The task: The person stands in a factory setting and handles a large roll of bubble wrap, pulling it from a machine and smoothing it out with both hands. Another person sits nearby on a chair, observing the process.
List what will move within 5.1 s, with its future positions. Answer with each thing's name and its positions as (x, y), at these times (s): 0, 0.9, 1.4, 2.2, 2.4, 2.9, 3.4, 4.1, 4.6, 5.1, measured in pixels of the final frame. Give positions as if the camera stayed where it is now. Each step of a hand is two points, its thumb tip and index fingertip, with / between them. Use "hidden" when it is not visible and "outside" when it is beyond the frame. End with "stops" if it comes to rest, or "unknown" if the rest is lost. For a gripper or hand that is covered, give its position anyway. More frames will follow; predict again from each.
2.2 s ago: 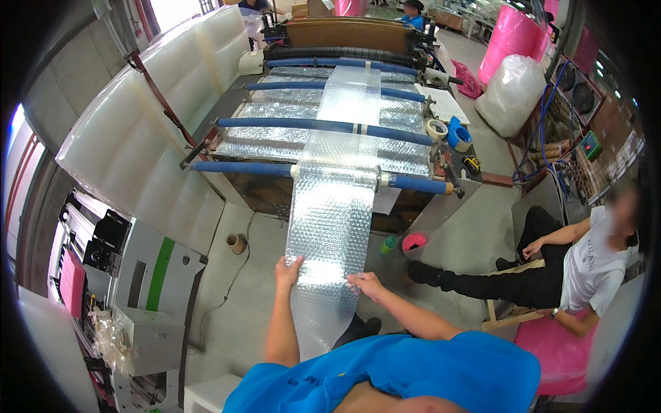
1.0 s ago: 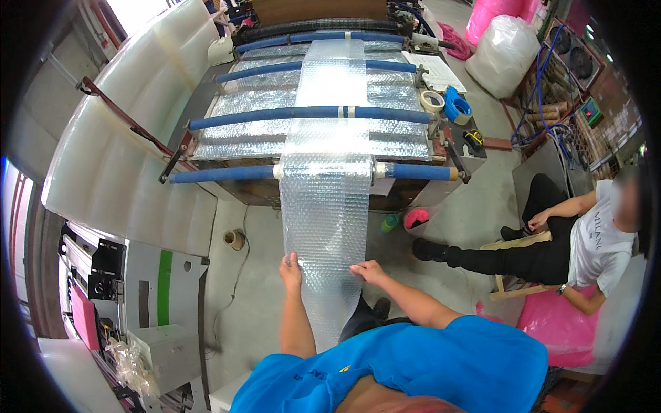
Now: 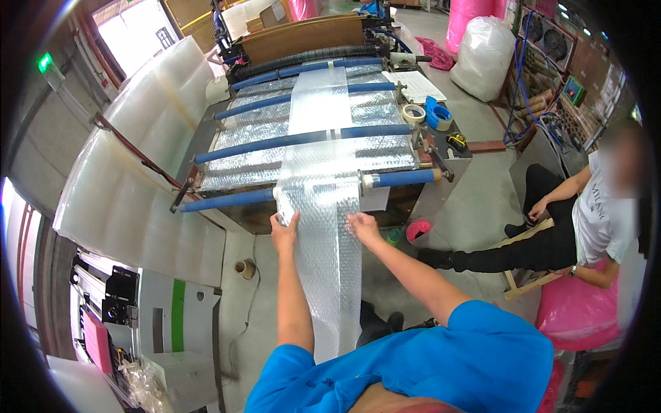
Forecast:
clear bubble wrap strip: (321, 213) (326, 233) (325, 237) (322, 235) (322, 229) (321, 213) (319, 227) (323, 233) stops
left hand: (298, 216)/(281, 217) (301, 274)/(296, 275) (302, 275)/(297, 274) (307, 273)/(304, 275) (306, 267)/(303, 268) (294, 213)/(287, 217) (305, 282)/(293, 284) (303, 282)/(299, 285) (306, 279)/(304, 284) (310, 275)/(304, 278)
right hand: (349, 220)/(349, 225) (358, 287)/(365, 284) (355, 336)/(326, 331) (356, 291)/(358, 295) (356, 285)/(356, 288) (348, 226)/(348, 230) (346, 279)/(347, 285) (352, 277)/(354, 283) (355, 275)/(355, 280) (355, 272)/(357, 278)

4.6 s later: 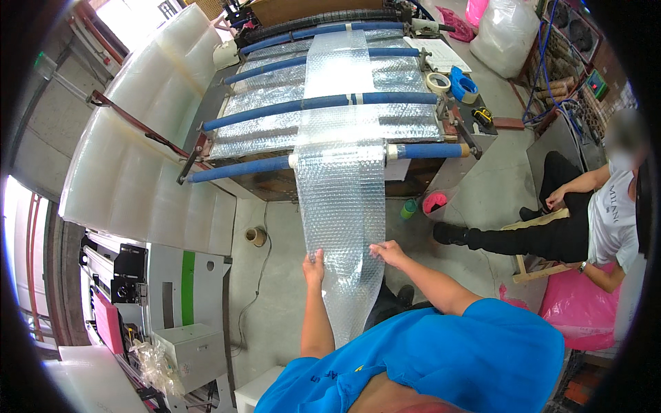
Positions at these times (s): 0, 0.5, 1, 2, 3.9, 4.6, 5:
clear bubble wrap strip: (342, 200) (341, 199) (341, 190) (318, 186) (344, 189) (341, 199) (335, 214)
left hand: (321, 251)/(318, 255) (325, 246)/(318, 248) (320, 215)/(312, 216) (305, 233)/(300, 242) (325, 213)/(315, 214) (322, 243)/(305, 243) (295, 245)/(288, 245)
right hand: (371, 248)/(372, 252) (372, 244)/(373, 250) (370, 213)/(370, 221) (472, 283)/(456, 287) (375, 215)/(373, 221) (370, 229)/(367, 234) (370, 230)/(371, 241)

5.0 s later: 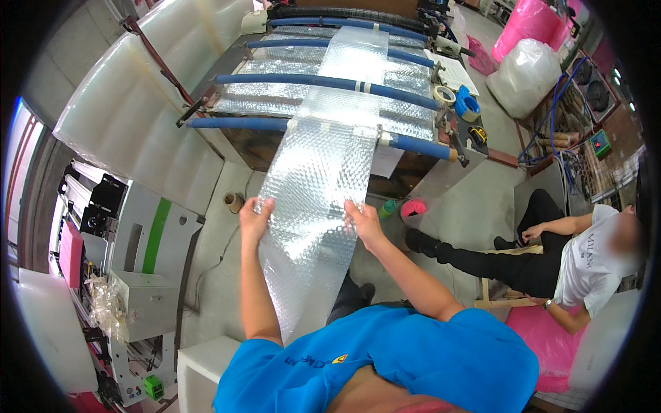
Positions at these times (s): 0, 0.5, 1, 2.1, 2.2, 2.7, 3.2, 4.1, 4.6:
clear bubble wrap strip: (319, 181) (331, 175) (331, 170) (325, 163) (328, 162) (324, 172) (324, 170) (327, 171) (333, 169)
left hand: (274, 202)/(266, 202) (305, 212)/(292, 212) (307, 209)/(291, 210) (304, 163)/(289, 165) (309, 164)/(292, 165) (297, 199)/(280, 199) (291, 200)/(283, 198) (300, 199)/(293, 205) (306, 196)/(298, 198)
right hand: (348, 203)/(346, 216) (352, 211)/(351, 218) (350, 210)/(350, 216) (353, 174)/(353, 179) (355, 175)/(352, 180) (345, 227)/(344, 234) (343, 229)/(342, 237) (349, 222)/(351, 224) (351, 226)/(354, 229)

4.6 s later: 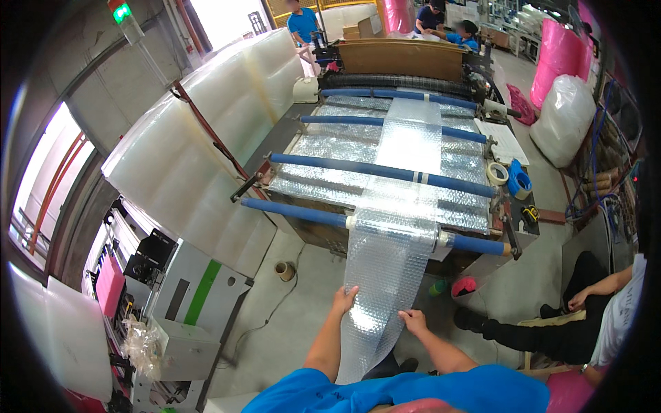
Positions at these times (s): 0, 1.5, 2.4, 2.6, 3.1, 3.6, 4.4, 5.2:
clear bubble wrap strip: (386, 258) (377, 275) (383, 261) (383, 260) (376, 259) (376, 237) (369, 236) (383, 253)
left hand: (359, 286)/(351, 285) (349, 305)/(337, 300) (360, 297)/(344, 293) (358, 296)/(345, 294) (357, 285)/(340, 279) (353, 239)/(336, 234) (337, 290)/(333, 283) (351, 296)/(342, 292)
right hand: (401, 313)/(403, 315) (395, 325)/(396, 329) (399, 313)/(403, 313) (398, 314)/(402, 314) (395, 307)/(397, 307) (398, 265)/(398, 265) (376, 317)/(376, 319) (393, 315)/(393, 318)

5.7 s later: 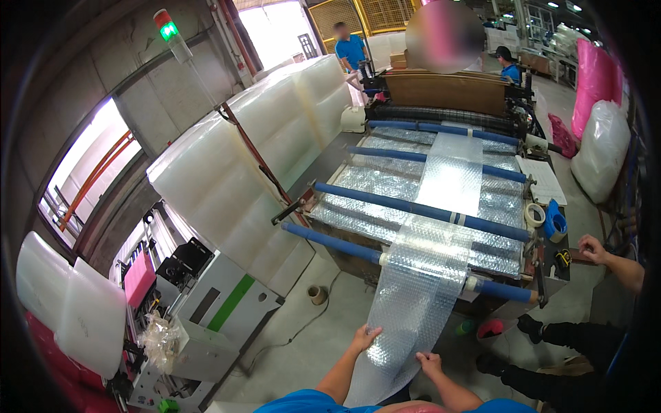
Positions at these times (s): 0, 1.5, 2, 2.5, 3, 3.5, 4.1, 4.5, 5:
clear bubble wrap strip: (415, 291) (404, 309) (406, 302) (413, 298) (412, 294) (414, 288) (416, 288) (409, 299) (404, 314)
left hand: (382, 330)/(376, 326) (367, 325)/(356, 319) (374, 326)/(366, 322) (382, 327)/(372, 321) (382, 325)/(374, 320) (387, 305)/(379, 308) (391, 305)/(377, 306) (371, 329)/(357, 324) (354, 322)/(348, 323)
right hand: (418, 355)/(420, 357) (411, 351)/(406, 357) (416, 346)/(412, 351) (420, 345)/(418, 348) (419, 344)/(418, 348) (428, 326)/(427, 331) (431, 317)/(427, 320) (408, 360)/(403, 368) (408, 370)/(399, 377)

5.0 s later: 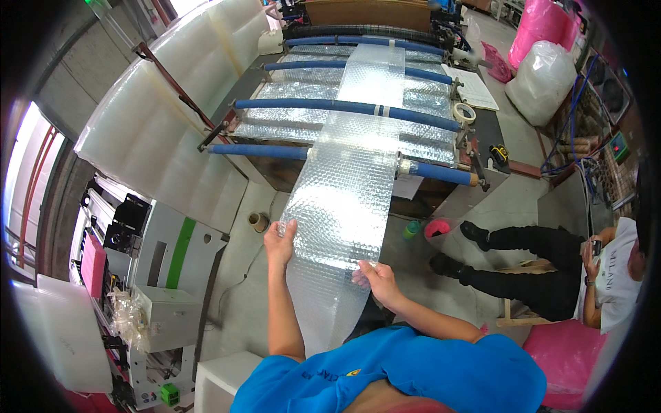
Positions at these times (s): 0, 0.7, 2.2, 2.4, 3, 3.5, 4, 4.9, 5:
clear bubble wrap strip: (344, 204) (351, 195) (348, 197) (341, 203) (343, 205) (345, 202) (350, 199) (350, 184) (350, 185)
left hand: (295, 222)/(290, 226) (331, 233)/(314, 234) (320, 245)/(306, 244) (301, 249)/(289, 247) (307, 249)/(299, 248) (308, 248)/(305, 256) (317, 248)/(311, 252) (330, 214)/(313, 210) (330, 220)/(312, 216)
right hand: (363, 262)/(356, 273) (364, 259)/(365, 262) (364, 255)/(363, 259) (360, 260)/(359, 266) (359, 262)/(360, 268) (363, 263)/(365, 267) (367, 258)/(370, 260) (378, 205)/(377, 207) (377, 210)/(377, 212)

